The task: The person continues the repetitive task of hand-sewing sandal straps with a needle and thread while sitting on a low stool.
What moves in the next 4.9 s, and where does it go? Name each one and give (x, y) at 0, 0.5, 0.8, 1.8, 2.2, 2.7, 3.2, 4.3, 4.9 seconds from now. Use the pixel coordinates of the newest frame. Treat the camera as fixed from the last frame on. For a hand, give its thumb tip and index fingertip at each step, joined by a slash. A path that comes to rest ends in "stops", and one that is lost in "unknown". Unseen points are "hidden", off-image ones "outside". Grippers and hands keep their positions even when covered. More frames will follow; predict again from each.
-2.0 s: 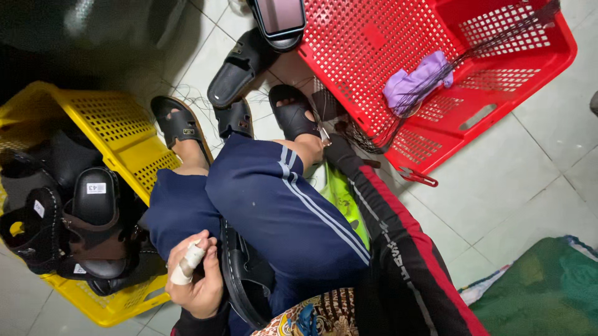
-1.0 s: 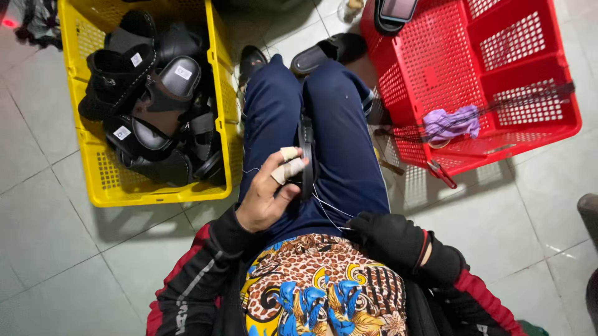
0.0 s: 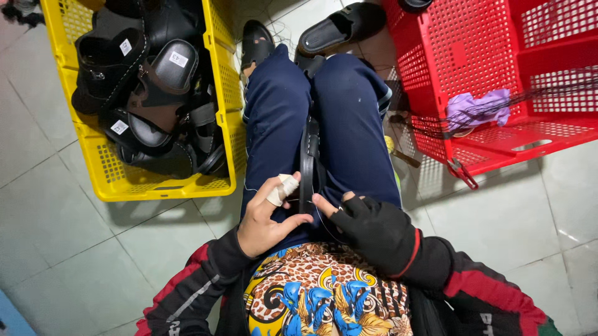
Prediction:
black sandal with partly stitched sole: (309, 170) (322, 170) (327, 169) (321, 174) (315, 170) stops
white sewing thread: (316, 211) (314, 201) (253, 189) (244, 209) (339, 229) (333, 213) (334, 220) (334, 218) (329, 210)
hooked sewing awl: (316, 203) hidden hidden (326, 209) (349, 215) (366, 246) (413, 284) hidden hidden
left hand: (313, 222)/(300, 178) (327, 223)/(321, 175) (333, 220)/(320, 177) (320, 222)/(316, 199) (328, 222)/(333, 202) (323, 249)/(330, 242) (334, 276)/(336, 268) (332, 263)/(326, 261) (308, 212)/(302, 194)
right hand: (337, 223)/(321, 204) (353, 225)/(340, 200) (347, 218)/(348, 195) (351, 224)/(336, 208) (388, 245)/(360, 222) (367, 260)/(363, 253) (428, 296)/(422, 293) (339, 257)/(331, 251) (359, 212)/(351, 202)

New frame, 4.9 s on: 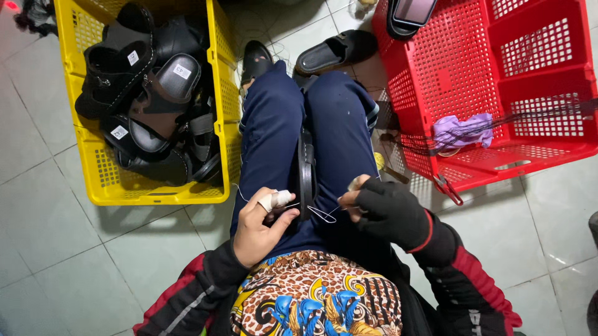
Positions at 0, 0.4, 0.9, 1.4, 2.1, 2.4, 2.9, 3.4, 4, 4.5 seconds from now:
white sewing thread: (318, 213) (286, 207) (273, 217) (276, 204) (278, 204) (284, 205) (282, 208) (314, 202) (297, 204) (240, 217)
hooked sewing awl: hidden (318, 207) (318, 202) (319, 198) (317, 194) (316, 200) (315, 207) hidden hidden hidden
left hand: (297, 214)/(293, 197) (268, 227)/(272, 218) (228, 258)/(229, 253) (273, 228)/(249, 182) (246, 218)/(263, 213) (284, 221)/(274, 209) (285, 220)/(270, 219) (294, 213)/(287, 180) (314, 223)/(305, 180) (307, 253)/(297, 248)
right hand: (346, 216)/(339, 206) (314, 215)/(306, 209) (311, 209)/(303, 205) (305, 198)/(302, 197) (301, 194)/(298, 194) (302, 199)/(299, 196) (305, 203)/(301, 200) (340, 222)/(329, 200) (336, 236)/(324, 207) (337, 232)/(343, 220)

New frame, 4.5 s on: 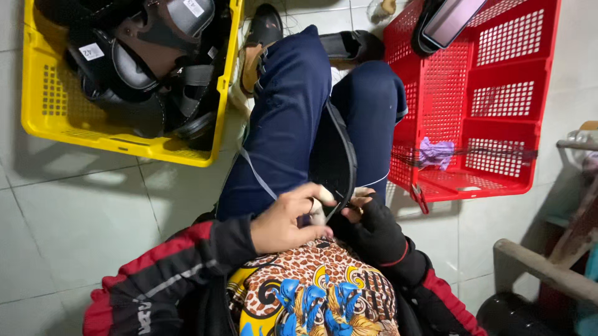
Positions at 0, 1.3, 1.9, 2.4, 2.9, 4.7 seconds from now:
white sewing thread: (263, 182) (356, 206) (343, 208) (311, 197) (318, 192) (339, 208)
hooked sewing awl: hidden hidden (366, 223) (338, 202) (336, 199) hidden
left hand: (334, 231)/(321, 225) (326, 235)/(316, 230) (295, 175)/(323, 190) (295, 193)/(282, 177) (330, 210)/(326, 177) (325, 231)/(315, 202)
right hand: (343, 217)/(351, 206) (443, 194)/(449, 183) (352, 223)/(345, 217) (335, 222)/(335, 200) (349, 219)/(342, 193) (471, 200)/(464, 192)

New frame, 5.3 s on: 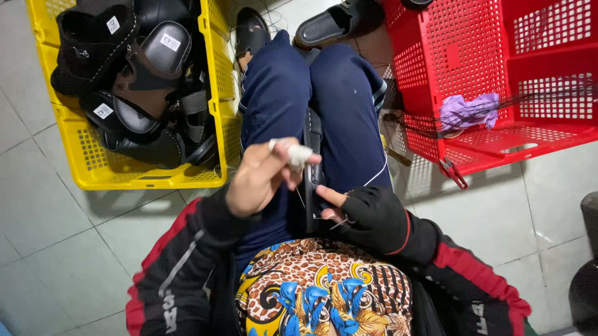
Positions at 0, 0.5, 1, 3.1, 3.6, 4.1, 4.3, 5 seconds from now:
black sandal with partly stitched sole: (313, 173) (313, 169) (318, 155) (313, 150) (315, 159) (316, 159) (316, 159) (319, 169)
white sewing thread: (303, 201) (290, 191) (310, 195) (370, 180) (373, 189) (371, 192) (371, 196) (312, 223)
hooked sewing awl: (325, 219) (327, 206) hidden hidden hidden hidden hidden (325, 230)
left hand: (282, 146)/(310, 159) (250, 124)/(231, 112) (324, 218)/(314, 181) (319, 215)/(288, 168) (322, 232)/(309, 184) (324, 237)/(312, 187) (315, 238)/(303, 200) (309, 237)/(304, 210)
right hand: (326, 216)/(320, 192) (343, 225)/(328, 199) (339, 222)/(333, 193) (323, 230)/(324, 210) (325, 230)/(326, 210) (324, 229)/(327, 207) (326, 229)/(328, 215) (329, 238)/(327, 221)

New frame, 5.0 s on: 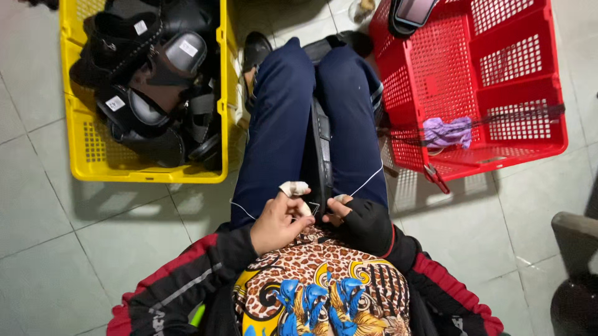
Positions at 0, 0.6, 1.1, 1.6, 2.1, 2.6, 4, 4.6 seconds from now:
white sewing thread: (313, 206) (329, 207) (330, 209) (331, 209) (328, 208) (329, 207) (308, 192) (313, 196)
hooked sewing awl: (325, 213) hidden hidden hidden (425, 189) hidden (327, 198) hidden
left hand: (310, 220)/(306, 194) (328, 225)/(317, 226) (315, 232)/(306, 233) (315, 230)/(301, 230) (313, 227)/(302, 231) (312, 234)/(304, 221) (315, 214)/(308, 177) (330, 216)/(317, 183)
right hand: (329, 221)/(328, 203) (358, 240)/(339, 223) (384, 249)/(371, 239) (411, 210)/(399, 204) (350, 228)/(339, 208) (393, 191)/(394, 177) (340, 220)/(327, 194) (337, 234)/(336, 201)

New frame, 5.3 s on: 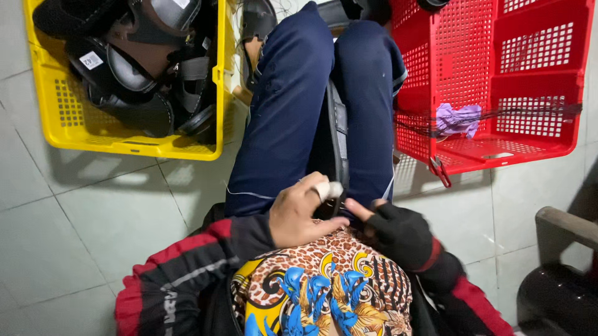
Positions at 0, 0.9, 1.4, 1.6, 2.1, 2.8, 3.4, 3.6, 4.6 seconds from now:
black sandal with partly stitched sole: (334, 151) (333, 148) (329, 146) (333, 147) (333, 148) (333, 136) (337, 147) stops
white sewing thread: (250, 194) (341, 201) (323, 145) (317, 148) (315, 185) (251, 187) (333, 197) (328, 194) (324, 194)
hooked sewing awl: hidden hidden (332, 188) (349, 188) (339, 195) (355, 202) hidden hidden hidden
left hand: (337, 216)/(335, 199) (319, 214)/(297, 210) (331, 85)/(345, 110) (303, 81)/(306, 86) (327, 209)/(324, 170) (333, 211)/(341, 205) (333, 208)/(328, 180) (332, 206)/(326, 177) (330, 208)/(325, 175)
right hand: (372, 228)/(356, 205) (358, 224)/(359, 186) (335, 194)/(332, 171) (350, 204)/(344, 174) (355, 209)/(341, 188) (352, 211)/(358, 197) (363, 213)/(351, 197) (346, 214)/(341, 193) (348, 215)/(340, 195)

